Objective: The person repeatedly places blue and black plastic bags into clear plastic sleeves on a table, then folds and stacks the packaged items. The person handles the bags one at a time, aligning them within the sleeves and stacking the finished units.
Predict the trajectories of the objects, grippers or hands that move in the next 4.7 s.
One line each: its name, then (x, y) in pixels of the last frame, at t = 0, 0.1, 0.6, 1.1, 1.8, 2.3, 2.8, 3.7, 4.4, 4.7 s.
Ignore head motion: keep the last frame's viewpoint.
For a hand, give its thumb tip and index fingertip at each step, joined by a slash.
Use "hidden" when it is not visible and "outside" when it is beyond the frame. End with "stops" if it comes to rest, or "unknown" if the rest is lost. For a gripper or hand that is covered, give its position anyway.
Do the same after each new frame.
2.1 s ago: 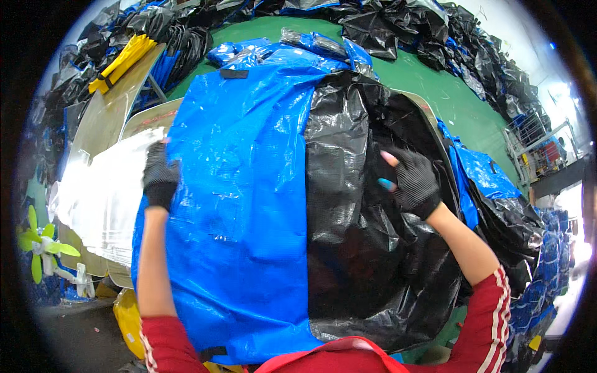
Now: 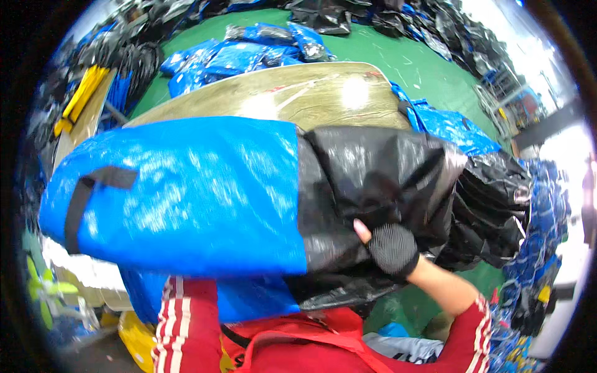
blue and black plastic bag: (275, 200) (279, 202) (298, 158) (285, 164) (279, 213) (266, 235) (278, 222) (301, 249) (309, 215) (315, 213)
left hand: (314, 170)/(316, 145) (316, 168)/(316, 144) (318, 192)/(323, 164) (367, 209)/(381, 187) (300, 219)/(308, 193) (166, 286)/(149, 274) (101, 255)/(100, 249) (306, 239)/(313, 205) (315, 220)/(320, 186) (320, 221)/(326, 189)
right hand: (353, 231)/(347, 208) (368, 231)/(369, 212) (446, 169)/(450, 167) (397, 62)/(408, 37) (398, 248)/(389, 232) (407, 242)/(395, 239) (396, 262)/(383, 236) (422, 206)/(432, 191) (425, 156)/(430, 158) (439, 154)/(442, 150)

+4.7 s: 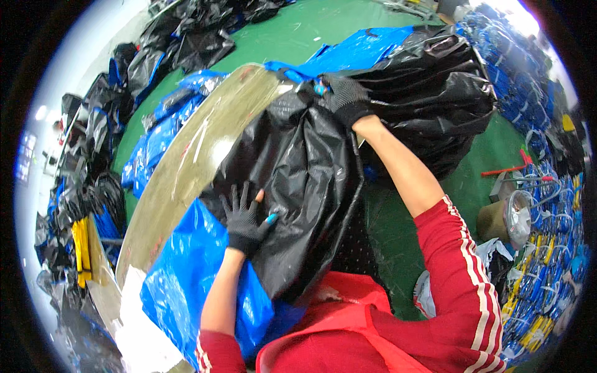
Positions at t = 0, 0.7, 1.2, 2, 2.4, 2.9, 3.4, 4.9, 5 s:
blue and black plastic bag: (257, 214) (247, 255) (256, 227) (245, 242) (244, 233) (255, 218) (257, 226) (231, 271) (232, 270)
left hand: (275, 215)/(261, 189) (224, 264)/(218, 243) (302, 252)/(307, 231) (179, 328)/(183, 331) (205, 268)/(188, 251) (273, 209)/(255, 184) (299, 199)/(268, 172) (187, 322)/(174, 325) (194, 331)/(188, 336)
right hand: (318, 88)/(323, 81) (330, 234)/(288, 208) (281, 177)/(282, 160) (283, 156)/(294, 143) (281, 166)/(297, 151) (291, 145)/(289, 134) (356, 130)/(367, 127) (212, 274)/(200, 254) (210, 271)/(201, 252)

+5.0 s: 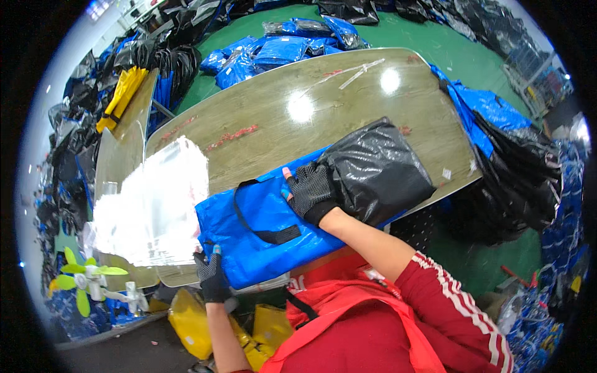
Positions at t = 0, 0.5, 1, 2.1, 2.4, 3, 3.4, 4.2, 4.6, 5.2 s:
blue and black plastic bag: (308, 205) (316, 207) (357, 189) (383, 189) (389, 204) (364, 227) (368, 226) (368, 227) (389, 210) (393, 195)
clear plastic sleeve: hidden hidden hidden hidden hidden hidden hidden (181, 199) (251, 170) (289, 183)
clear plastic sleeve: hidden hidden hidden hidden hidden hidden hidden hidden (221, 173) (249, 173)
left hand: (216, 244)/(199, 244) (227, 267)/(222, 256) (323, 240)/(317, 197) (391, 151)/(397, 133) (384, 162)/(386, 145) (293, 219)/(288, 202) (298, 209)/(298, 201) (172, 191)/(166, 190) (261, 191)/(259, 189) (303, 195)/(297, 194)
right hand: (287, 194)/(289, 169) (295, 207)/(292, 184) (333, 216)/(330, 194) (400, 177)/(421, 150) (421, 218)/(418, 204) (406, 231)/(401, 225) (409, 224)/(403, 221) (414, 225)/(405, 222) (435, 215)/(424, 205) (437, 185)/(429, 188)

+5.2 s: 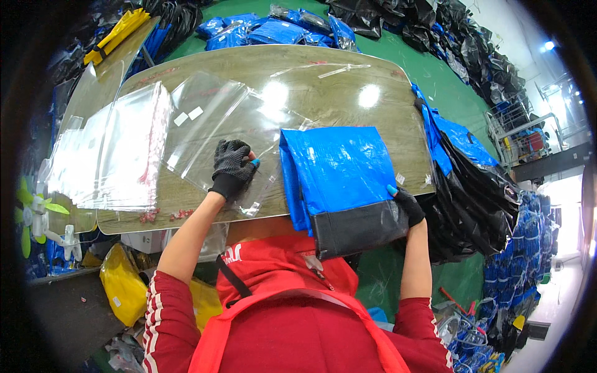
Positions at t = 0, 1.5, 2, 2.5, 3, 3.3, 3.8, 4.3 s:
blue and black plastic bag: (343, 186) (266, 221) (268, 228) (295, 231) (306, 234) (313, 233) (294, 228) (291, 229)
clear plastic sleeve: (244, 149) (276, 128) (278, 145) (297, 167) (307, 198) (315, 203) (296, 201) (289, 218)
clear plastic sleeve: (210, 126) (263, 142) stops
left hand: (255, 165)/(250, 162) (217, 181)/(210, 168) (231, 183)/(226, 171) (238, 215)/(238, 210) (267, 267)/(266, 231) (280, 246)/(275, 215) (239, 210)/(245, 198) (259, 264)/(256, 237)
right hand: (389, 186)/(380, 188) (319, 182)/(316, 184) (337, 200)/(329, 201) (340, 248)/(338, 241) (366, 236)/(351, 224) (357, 225)/(345, 208) (337, 237)/(330, 223) (327, 275)/(327, 247)

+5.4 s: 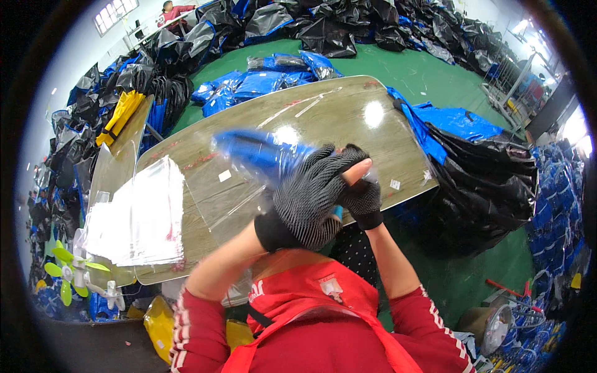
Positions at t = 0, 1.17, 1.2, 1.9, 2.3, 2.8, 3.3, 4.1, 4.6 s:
blue and black plastic bag: (280, 160) (285, 85) (277, 100) (287, 151) (266, 100) (293, 241) (308, 247) (277, 242) (285, 242)
clear plastic sleeve: (278, 160) (285, 85) (278, 97) (286, 157) (266, 89) (291, 232) (306, 238) (274, 233) (282, 231)
left hand: (334, 213)/(354, 172) (290, 215)/(269, 177) (270, 194)/(230, 146) (205, 151)/(219, 137) (159, 92)/(180, 82) (201, 150)/(215, 159) (318, 184)/(313, 186) (237, 186)/(243, 182) (226, 187)/(235, 186)
right hand: (335, 184)/(346, 159) (357, 126)/(365, 105) (347, 135)/(361, 106) (343, 125)/(336, 118) (348, 39)/(340, 29) (330, 142)/(329, 137) (331, 146)/(336, 144) (247, 183)/(249, 178) (395, 98)/(396, 97)

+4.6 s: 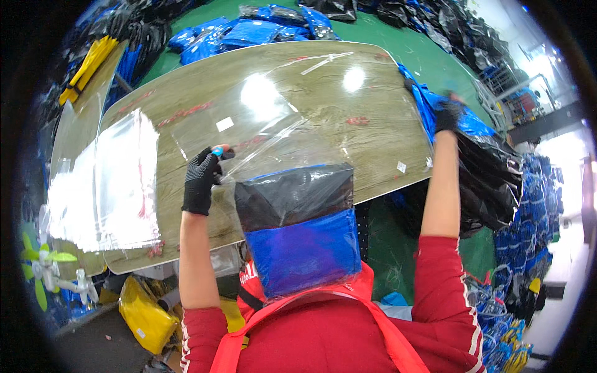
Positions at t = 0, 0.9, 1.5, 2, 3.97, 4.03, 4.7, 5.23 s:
blue and black plastic bag: (300, 228) (322, 232) outside (346, 5) (346, 5) (346, 5) hidden hidden
clear plastic sleeve: (297, 214) (322, 230) outside (346, 5) (346, 5) (346, 5) hidden hidden
clear plastic sleeve: (238, 131) (238, 131) (171, 148) (149, 169) hidden hidden hidden hidden
blue and black plastic bag: (480, 138) (480, 138) (480, 138) (483, 132) (296, 150) (295, 150) (304, 153) (298, 143)
left hand: (216, 151)/(226, 150) (266, 174)/(265, 159) (102, 172)/(94, 166) (97, 199)/(97, 187) (300, 166)/(304, 146) (299, 166)/(304, 146) (301, 163)/(300, 138) (290, 173)/(278, 136)
right hand: (424, 83)/(422, 82) (317, 196)/(313, 162) (361, 56)/(371, 50) (478, 114)/(479, 111) (380, 138)/(394, 131) (374, 141)/(389, 135) (424, 166)/(442, 149) (354, 18)/(356, 13)

